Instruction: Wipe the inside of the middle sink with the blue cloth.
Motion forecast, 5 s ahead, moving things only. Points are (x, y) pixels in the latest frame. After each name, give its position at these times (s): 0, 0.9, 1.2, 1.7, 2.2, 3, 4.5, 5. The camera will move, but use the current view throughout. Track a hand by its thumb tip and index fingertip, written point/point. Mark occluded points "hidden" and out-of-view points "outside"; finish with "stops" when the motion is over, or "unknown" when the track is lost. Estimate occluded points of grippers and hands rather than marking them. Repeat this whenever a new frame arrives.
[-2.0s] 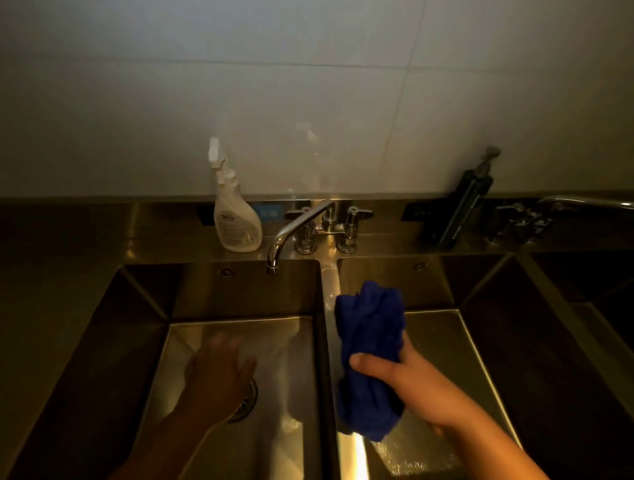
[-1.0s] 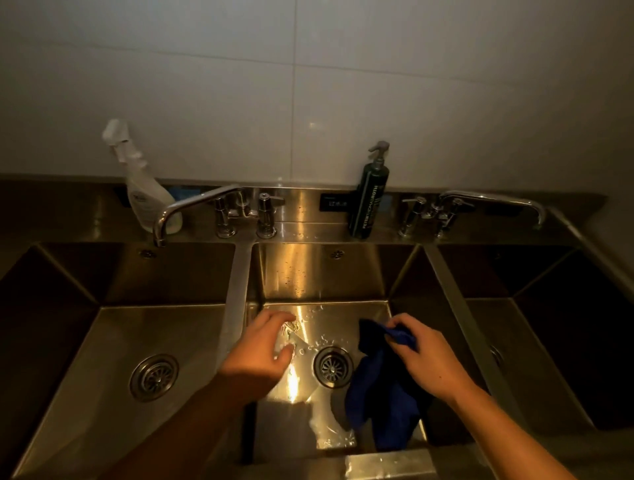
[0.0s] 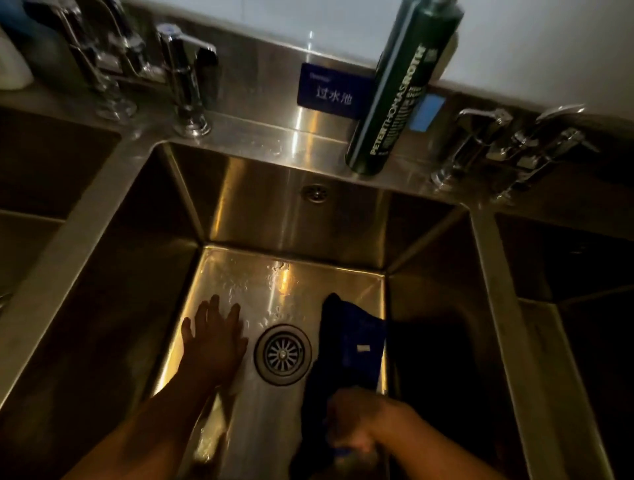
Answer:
blue cloth: (344, 376) (352, 384) (334, 342) (338, 374) (339, 395) (321, 323) (218, 323) (212, 364)
left hand: (246, 331)/(235, 299) (241, 336)/(231, 311) (240, 333)/(231, 311) (240, 335)/(229, 309) (239, 338)/(230, 310) (235, 334)/(226, 308) (251, 327)/(236, 276) unknown
right hand: (337, 430)/(336, 415) (324, 406)/(330, 376) (315, 322)/(330, 291) (320, 387)/(334, 344) (318, 411)/(319, 378) (313, 287)/(335, 271) (333, 352)/(349, 322) (333, 352)/(349, 323)

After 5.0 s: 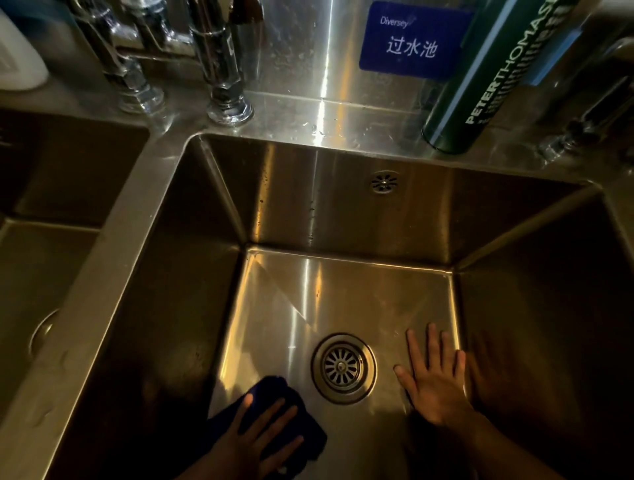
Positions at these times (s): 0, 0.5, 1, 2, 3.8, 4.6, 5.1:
blue cloth: (266, 381) (264, 433) (279, 372) (257, 330) (427, 448) (423, 308) (412, 433)
right hand: (400, 365)/(415, 330) (400, 364)/(416, 333) (399, 356)/(412, 339) (401, 361)/(414, 332) (408, 452)/(393, 430) (400, 299)/(404, 267) (390, 417)/(392, 419)

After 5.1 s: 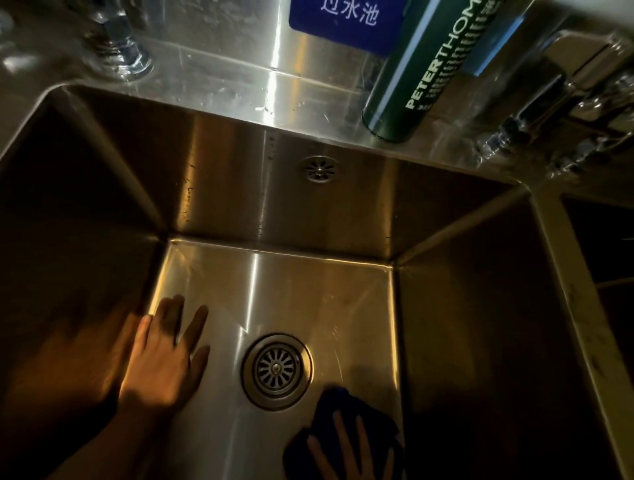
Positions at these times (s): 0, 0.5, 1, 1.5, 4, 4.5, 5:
blue cloth: (344, 437) (359, 330) (334, 288) (182, 265) (337, 461) (344, 340) (346, 423)
left hand: (207, 338)/(198, 311) (205, 342)/(198, 311) (201, 341)/(191, 306) (195, 319)/(170, 291) (206, 361)/(194, 327) (203, 363)/(194, 326) (207, 359)/(196, 324)
right hand: (322, 422)/(325, 423) (330, 311)/(357, 284) (306, 255)/(352, 257) (163, 225)/(187, 240) outside/(306, 465) (320, 308)/(346, 275) (337, 432)/(337, 379)

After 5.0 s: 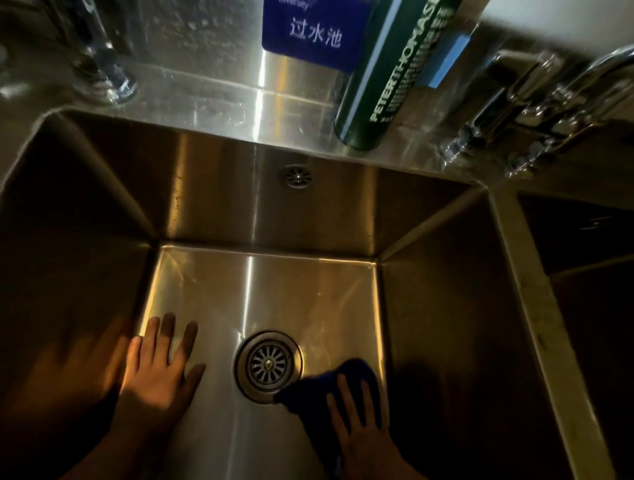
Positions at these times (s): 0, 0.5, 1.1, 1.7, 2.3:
blue cloth: (335, 411) (316, 388) (269, 349) (215, 321) (187, 338)
left hand: (202, 359)/(190, 326) (208, 373)/(199, 340) (209, 384)/(194, 338) (218, 319)/(215, 278) (205, 395)/(206, 321)
right hand: (326, 420)/(325, 371) (307, 387)/(313, 347) (257, 383)/(257, 353) (289, 327)/(299, 295) (321, 365)/(332, 331)

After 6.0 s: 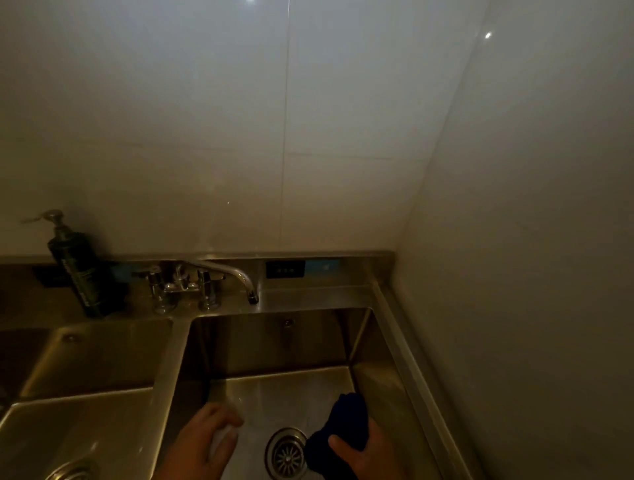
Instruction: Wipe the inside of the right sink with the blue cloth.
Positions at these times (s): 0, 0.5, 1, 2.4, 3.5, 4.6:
blue cloth: (339, 435) (349, 449) (335, 461) (339, 476) (232, 404) outside
left hand: (241, 433)/(250, 419) (261, 443)/(257, 427) (262, 440)/(249, 411) (255, 450)/(245, 428) (227, 412)/(212, 401) outside
right hand: (320, 443)/(338, 418) (348, 472)/(350, 429) outside/(319, 449) outside (208, 411)/(209, 393) (322, 440)/(331, 419)

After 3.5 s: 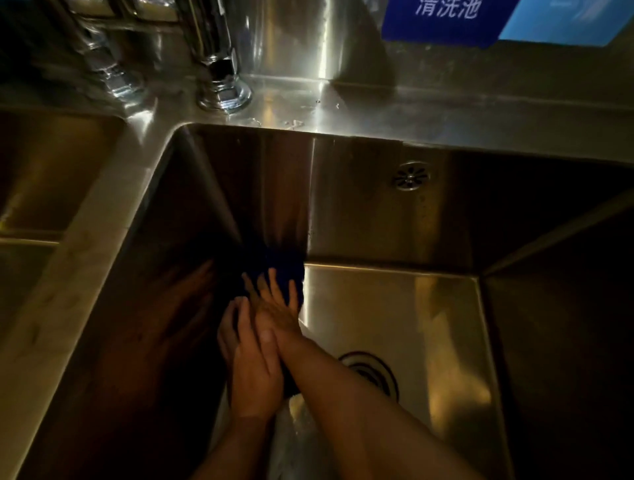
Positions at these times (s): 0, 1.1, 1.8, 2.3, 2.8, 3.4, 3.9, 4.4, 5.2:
blue cloth: (277, 297) (290, 458) (285, 301) (279, 452) (350, 474) outside (456, 385) (404, 316) (275, 315)
left hand: (265, 325)/(243, 295) (277, 479)/(296, 446) (300, 302)/(294, 272) outside outside (320, 409)/(315, 361) (292, 385)/(275, 342) (291, 383)/(270, 341) (305, 303)/(283, 263)
right hand: (240, 301)/(244, 274) (422, 389)/(434, 352) (422, 393)/(435, 356) (422, 391)/(439, 350) (445, 383)/(454, 340) outside/(471, 452) (415, 378)/(438, 327) (369, 290)/(405, 270) (405, 329)/(411, 298)

